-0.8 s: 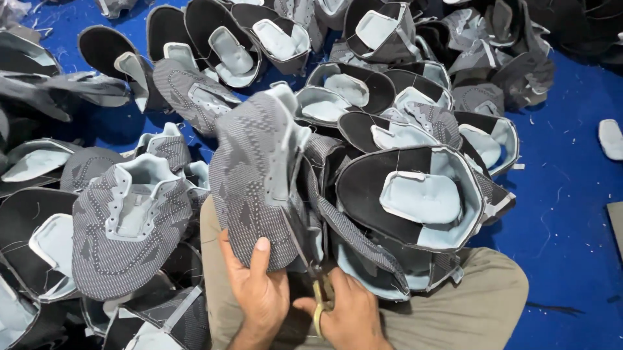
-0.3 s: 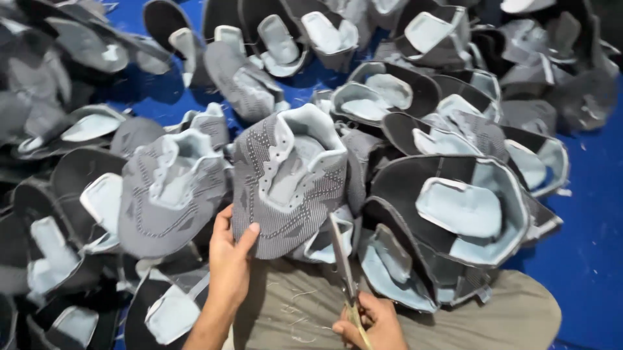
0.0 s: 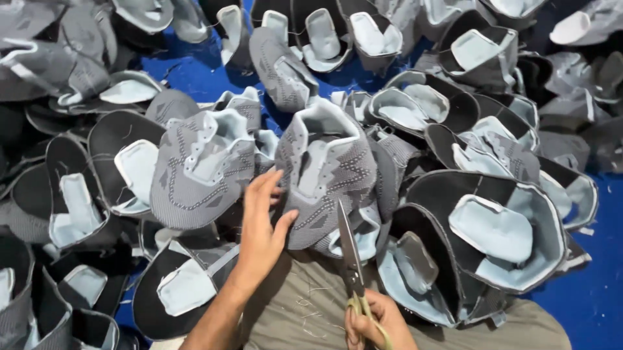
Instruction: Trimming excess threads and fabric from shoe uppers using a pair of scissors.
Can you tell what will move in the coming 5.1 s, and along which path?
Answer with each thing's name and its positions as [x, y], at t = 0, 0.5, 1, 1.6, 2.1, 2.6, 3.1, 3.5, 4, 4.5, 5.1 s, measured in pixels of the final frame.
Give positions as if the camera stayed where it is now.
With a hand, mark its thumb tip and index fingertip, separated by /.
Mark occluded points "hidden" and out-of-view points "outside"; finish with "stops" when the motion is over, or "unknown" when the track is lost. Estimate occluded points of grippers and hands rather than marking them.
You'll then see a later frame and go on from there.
scissors with yellowish handles: [355, 280] [328, 267] [327, 262] [329, 264] [396, 247] [393, 270] [382, 276] [377, 280] [375, 286] [356, 288] [372, 285]
gray knit shoe upper: [324, 175] [316, 180] [315, 182] [314, 185] [297, 199] [335, 206] [322, 187] [315, 191] [314, 193] [314, 193] [283, 182]
left hand: [292, 211]/[279, 175] [275, 197]/[273, 189] [275, 202]/[272, 202] [273, 194]/[263, 179] [293, 232]/[284, 215] [306, 204]/[287, 173] [273, 189]/[276, 175] [261, 187]/[262, 194] [262, 187]/[261, 194] [263, 188]/[261, 195] [315, 209]/[314, 208]
right hand: [357, 320]/[351, 319] [349, 286]/[335, 316] [346, 286]/[341, 312] [340, 293]/[337, 310] [371, 274]/[371, 279] [365, 286]/[365, 291] [358, 297]/[362, 295] [357, 299]/[357, 300] [355, 301]/[356, 301] [340, 309]/[363, 312] [352, 306]/[355, 308]

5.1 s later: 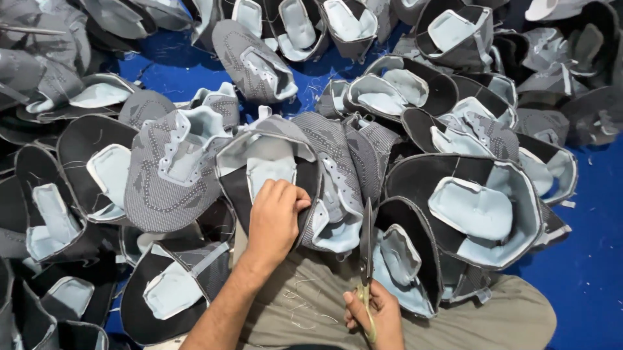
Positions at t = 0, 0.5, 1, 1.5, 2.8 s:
scissors with yellowish handles: [366, 272] [368, 262] [373, 262] [373, 270] [311, 205]
gray knit shoe upper: [268, 175] [249, 170] [238, 133] hidden hidden
gray knit shoe upper: [333, 185] [333, 185] [333, 185] [333, 185] [205, 215]
left hand: [302, 200]/[301, 199] [261, 198]/[232, 180] [228, 192]/[183, 167] [252, 171]/[228, 142] [161, 224]/[135, 210]
right hand: [347, 294]/[350, 296] [350, 286]/[350, 289] [355, 283]/[354, 287] [353, 290]/[355, 289] [293, 227]/[294, 239]

